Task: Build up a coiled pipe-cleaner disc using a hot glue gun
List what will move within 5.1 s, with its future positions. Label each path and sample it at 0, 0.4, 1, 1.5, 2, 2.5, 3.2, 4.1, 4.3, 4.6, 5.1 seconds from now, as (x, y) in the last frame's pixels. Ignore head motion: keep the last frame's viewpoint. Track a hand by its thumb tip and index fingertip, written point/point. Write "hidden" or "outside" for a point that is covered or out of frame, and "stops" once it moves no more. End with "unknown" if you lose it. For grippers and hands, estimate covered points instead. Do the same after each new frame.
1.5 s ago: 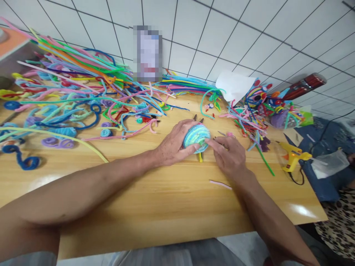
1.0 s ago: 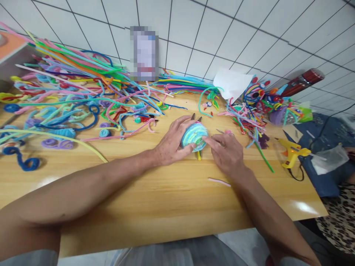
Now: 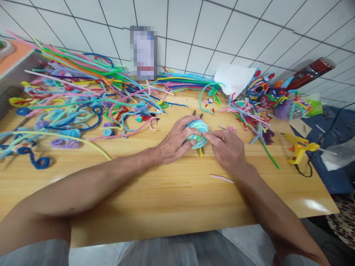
left hand: (195, 142)/(202, 135) (195, 143)/(201, 134) (194, 142)/(201, 135) (194, 142)/(201, 135) (194, 142)/(201, 135) (195, 142)/(202, 135) (196, 142)/(200, 131) (196, 139)/(199, 123) (196, 140)/(199, 125) stops
right hand: (214, 139)/(202, 134) (213, 139)/(201, 133) (212, 141)/(199, 133) (211, 141)/(199, 133) (211, 140)/(199, 134) (210, 141)/(202, 134) (205, 143)/(200, 134) (197, 146)/(198, 135) stops

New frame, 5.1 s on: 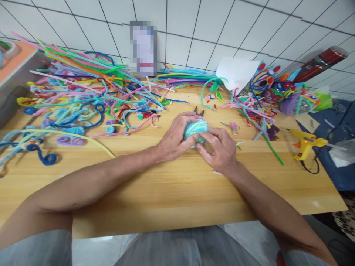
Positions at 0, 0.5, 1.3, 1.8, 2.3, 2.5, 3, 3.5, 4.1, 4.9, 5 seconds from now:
right hand: (198, 143)/(198, 133) (209, 141)/(201, 135) (200, 144)/(201, 132) (200, 144)/(201, 132) (199, 143)/(201, 131) (200, 143)/(202, 132) (205, 143)/(201, 132) (214, 139)/(203, 134) (203, 142)/(205, 129) (202, 143)/(202, 131) (202, 143)/(202, 132)

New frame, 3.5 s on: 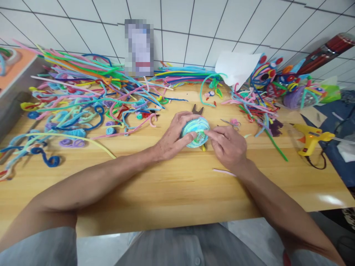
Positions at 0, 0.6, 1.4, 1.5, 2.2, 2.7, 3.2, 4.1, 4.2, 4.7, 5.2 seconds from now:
yellow hot glue gun: (313, 135) (313, 135) (313, 135) (313, 135) (313, 135) (313, 135) (313, 135) (313, 135) (313, 135) (313, 135) (265, 144)
left hand: (196, 135)/(200, 118) (199, 137)/(199, 117) (197, 136)/(195, 119) (197, 134)/(194, 119) (196, 135)/(192, 120) (197, 135)/(199, 116) (195, 136)/(197, 117) (196, 137)/(195, 116) (194, 137)/(193, 116) (195, 137)/(194, 116) (196, 131)/(195, 114)
right hand: (213, 136)/(202, 132) (203, 140)/(203, 127) (201, 141)/(201, 129) (201, 141)/(200, 130) (206, 138)/(201, 132) (206, 140)/(200, 131) (205, 141)/(199, 132) (225, 144)/(221, 143) (249, 149)/(247, 154) (307, 135)/(313, 146) unknown

